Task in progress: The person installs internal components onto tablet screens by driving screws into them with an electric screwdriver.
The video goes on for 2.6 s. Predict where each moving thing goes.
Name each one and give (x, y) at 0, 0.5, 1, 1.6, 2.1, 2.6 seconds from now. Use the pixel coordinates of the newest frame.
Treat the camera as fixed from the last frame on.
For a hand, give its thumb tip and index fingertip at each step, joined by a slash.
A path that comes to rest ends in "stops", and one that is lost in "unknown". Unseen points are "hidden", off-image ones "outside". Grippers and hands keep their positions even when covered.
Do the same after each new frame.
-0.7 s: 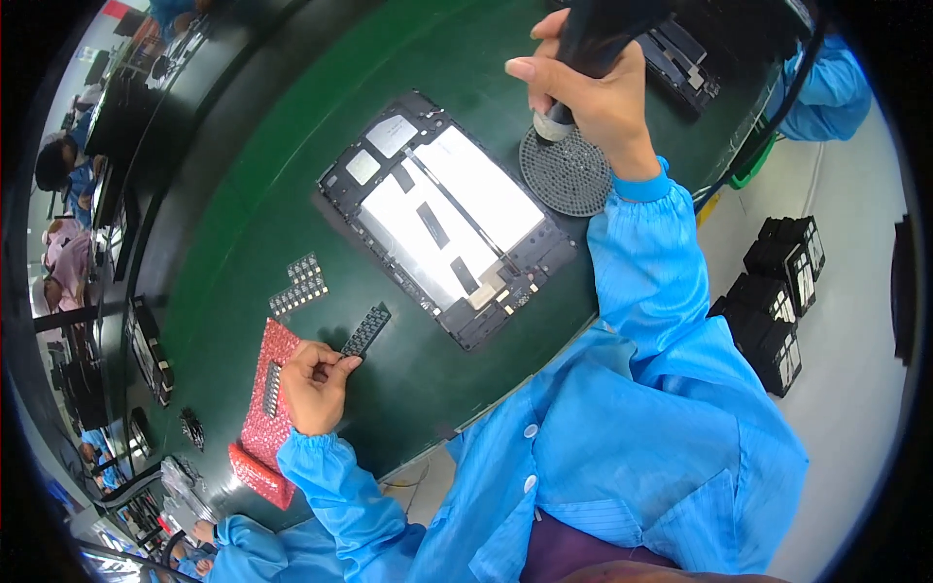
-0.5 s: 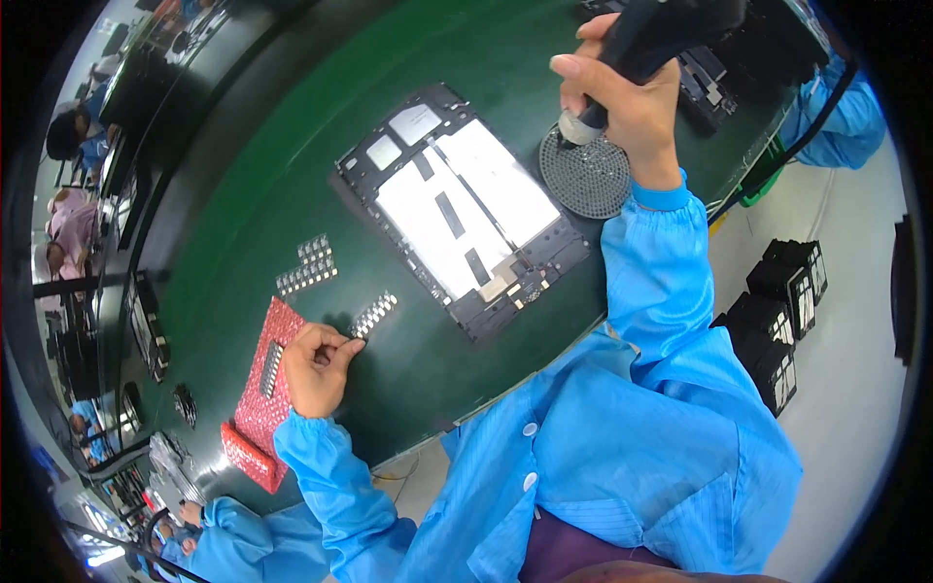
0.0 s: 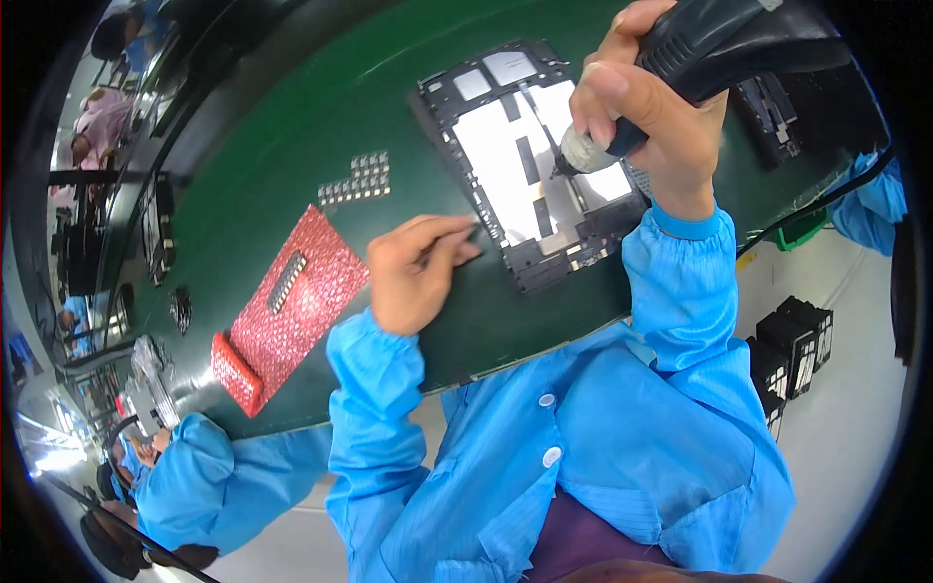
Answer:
black electric screwdriver: (692, 61) (620, 85) (625, 92) (619, 97) (586, 115) (557, 128)
strip of small circuit boards: (427, 239) (448, 226) stops
tiny dark circuit component: hidden (512, 217) (518, 220) (515, 219) (422, 195) hidden
left hand: (453, 229)/(461, 216) (512, 229)/(516, 215) (518, 231)/(513, 223) (510, 227)/(504, 215) (427, 195)/(427, 173) (415, 187)/(417, 174)
right hand: (661, 134)/(700, 69) (479, 151)/(531, 58) (480, 157)/(542, 68) (507, 178)/(525, 73) (476, 211)/(486, 125) (464, 222)/(475, 140)

